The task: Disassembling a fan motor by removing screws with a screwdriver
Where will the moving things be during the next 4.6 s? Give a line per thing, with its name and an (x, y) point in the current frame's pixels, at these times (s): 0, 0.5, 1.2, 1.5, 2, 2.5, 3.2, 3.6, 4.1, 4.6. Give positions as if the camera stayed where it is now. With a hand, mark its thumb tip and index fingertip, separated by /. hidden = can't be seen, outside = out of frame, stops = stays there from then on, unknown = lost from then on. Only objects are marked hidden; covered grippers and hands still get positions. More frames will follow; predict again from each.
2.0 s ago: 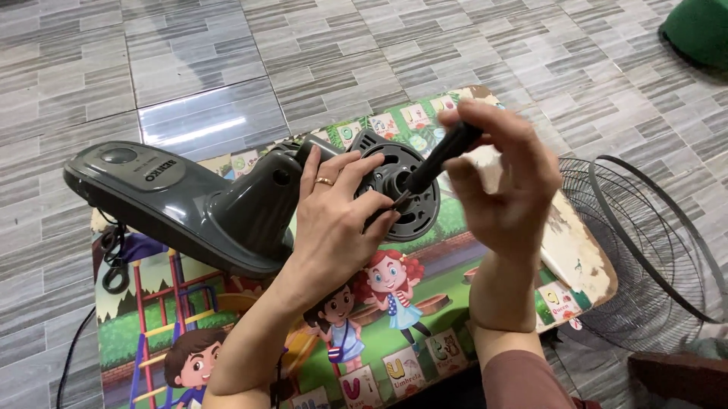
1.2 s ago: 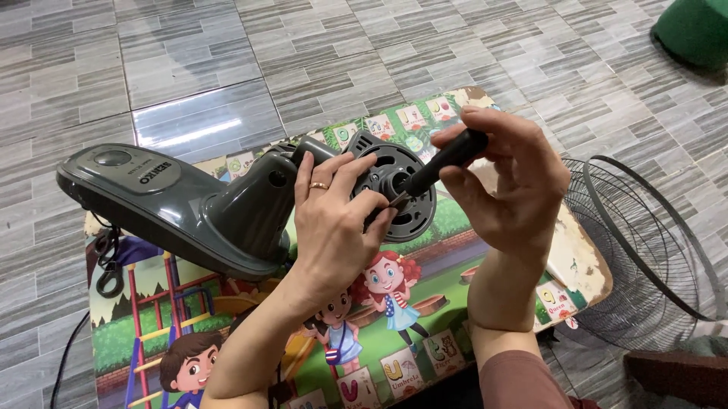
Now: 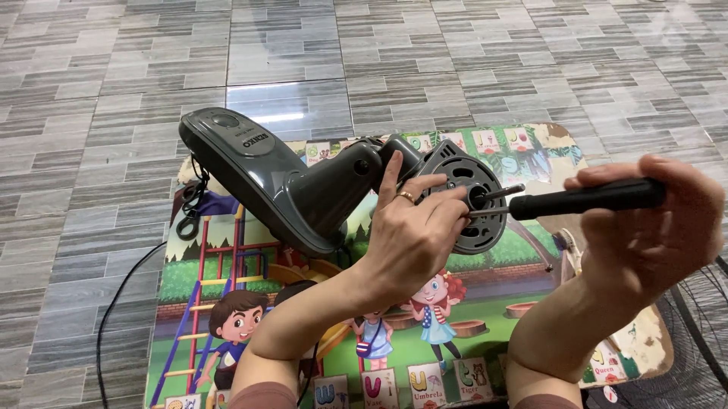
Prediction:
black-handled screwdriver: (569, 202) (521, 239) (582, 235) (577, 255) (582, 280) (631, 210) (559, 181) (551, 177) (539, 180) (538, 179)
dark gray fan body with motor: (330, 191) (342, 191) (347, 191) (334, 182) (334, 190) (336, 188) (332, 189) stops
small metal screw: (466, 215) (481, 216) (564, 223) (568, 231) (568, 248) (568, 269) hidden hidden hidden hidden
left hand: (462, 214)/(461, 212) (466, 229)/(472, 223) (458, 208)/(442, 173) (432, 198)/(424, 145) (435, 218)/(431, 157) (435, 225)/(439, 172) (429, 225)/(436, 177) stops
right hand: (588, 212)/(660, 169) (484, 233)/(486, 212) (547, 236)/(550, 217) (561, 263)/(560, 255) (549, 265)/(548, 262) (647, 166)/(658, 171) (621, 166)/(613, 152) (601, 161)/(593, 152) (579, 161)/(575, 153) (574, 160)/(571, 152)

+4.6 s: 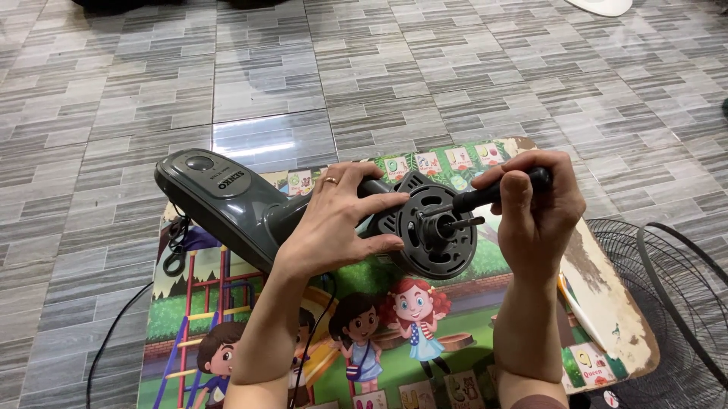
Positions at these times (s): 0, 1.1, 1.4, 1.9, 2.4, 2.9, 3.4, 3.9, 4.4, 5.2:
black-handled screwdriver: (487, 195) (477, 198) (473, 197) (466, 191) (466, 193) (472, 190) (472, 196) (464, 192) (465, 189) (458, 189)
right hand: (514, 176)/(515, 168) (483, 169)/(508, 171) (481, 164)/(503, 168) (476, 148)/(494, 165) (469, 151)/(489, 165) (481, 156)/(496, 164) (486, 179)/(492, 166) (484, 171)/(477, 162) (511, 179)/(483, 183) (457, 174)/(484, 142)

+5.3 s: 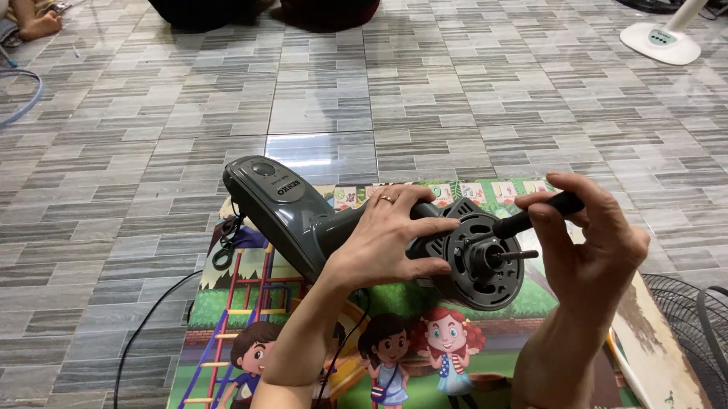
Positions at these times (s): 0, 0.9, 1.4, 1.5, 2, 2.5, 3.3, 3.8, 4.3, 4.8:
right hand: (519, 208)/(553, 178) (520, 227)/(553, 200) (535, 207)/(555, 182) (530, 205)/(555, 180) (540, 233)/(559, 201) (546, 204)/(558, 178) (521, 207)/(550, 189) (530, 224)/(564, 201) (519, 202)/(558, 182) (521, 189)/(551, 161)

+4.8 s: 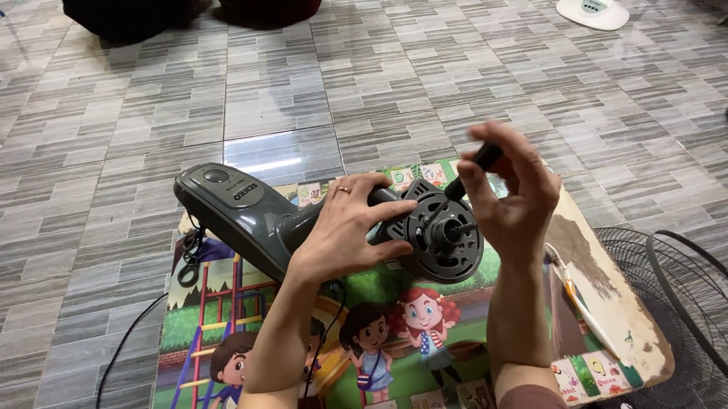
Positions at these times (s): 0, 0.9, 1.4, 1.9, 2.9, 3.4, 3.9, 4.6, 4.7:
left hand: (412, 250)/(415, 204) (409, 249)/(414, 206) (410, 250)/(414, 206) (414, 252)/(415, 204) (409, 246)/(411, 202) (413, 247)/(411, 201) (419, 217)/(432, 196) (428, 218)/(423, 217) (428, 217)/(424, 217)
right hand: (460, 161)/(482, 130) (461, 184)/(492, 147) (478, 179)/(505, 141) (492, 167)/(506, 130) (473, 173)/(507, 130) (471, 170)/(502, 134) (490, 193)/(502, 146) (467, 170)/(506, 125) (465, 172)/(502, 127)

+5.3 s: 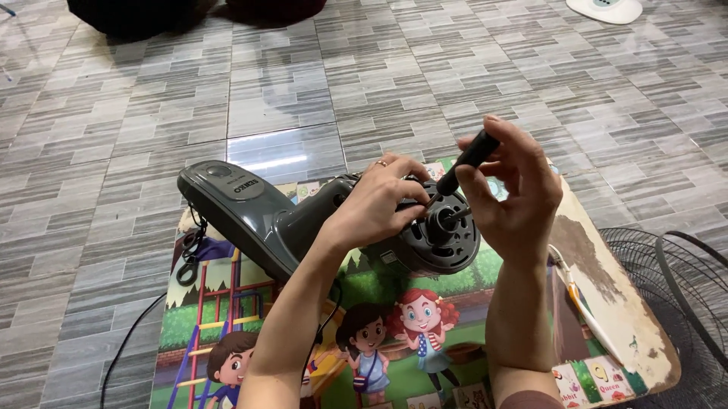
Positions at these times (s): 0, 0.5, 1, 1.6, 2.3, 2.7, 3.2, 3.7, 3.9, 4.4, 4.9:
black-handled screwdriver: (462, 168) (462, 167) (460, 168) (463, 176) (467, 175) (470, 168) (469, 169) (469, 188) (468, 173) (482, 182) (486, 182)
left hand: (425, 212)/(423, 211) (423, 213)/(424, 209) (427, 215)/(421, 209) (401, 245)/(404, 181) (384, 243)/(402, 182) (388, 246)/(403, 183) (390, 248)/(401, 184) (386, 246)/(403, 182) (390, 249)/(404, 183) (388, 250)/(403, 181) (399, 253)/(408, 185)
right hand: (455, 171)/(491, 124) (461, 172)/(498, 119) (454, 170)/(492, 123) (474, 174)/(486, 129) (477, 161)/(500, 130) (476, 160)/(515, 117) (465, 164)/(497, 118) (438, 196)/(454, 193) (443, 193)/(458, 197) (442, 203)/(444, 195) (449, 203)/(455, 198)

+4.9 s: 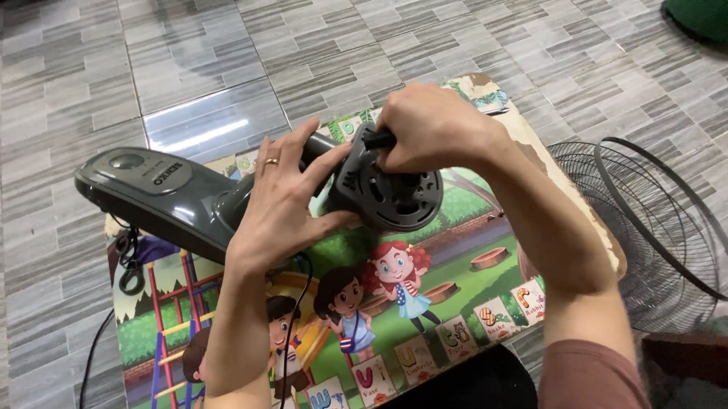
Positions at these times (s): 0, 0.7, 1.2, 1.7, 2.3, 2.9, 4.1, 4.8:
black-handled screwdriver: (432, 127) (503, 197) (506, 201) (538, 131) (487, 144) (484, 141) (453, 124) (454, 125)
dark gray fan body with motor: (255, 199) (284, 192) (279, 195) (280, 196) (286, 199) (295, 198) (289, 202) (285, 202)
left hand: (354, 220)/(349, 145) (363, 196)/(352, 152) (366, 231)/(349, 159) (374, 241)/(350, 162) (367, 248)/(350, 165) (369, 250)/(349, 170) (352, 216)/(344, 154) (352, 218)/(345, 155)
right hand: (397, 157)/(403, 150) (471, 205)/(474, 200) (479, 207)/(482, 200) (530, 150)/(514, 124) (441, 142)/(493, 112) (440, 138)/(488, 111) (423, 111)/(449, 87) (440, 104)/(457, 68)

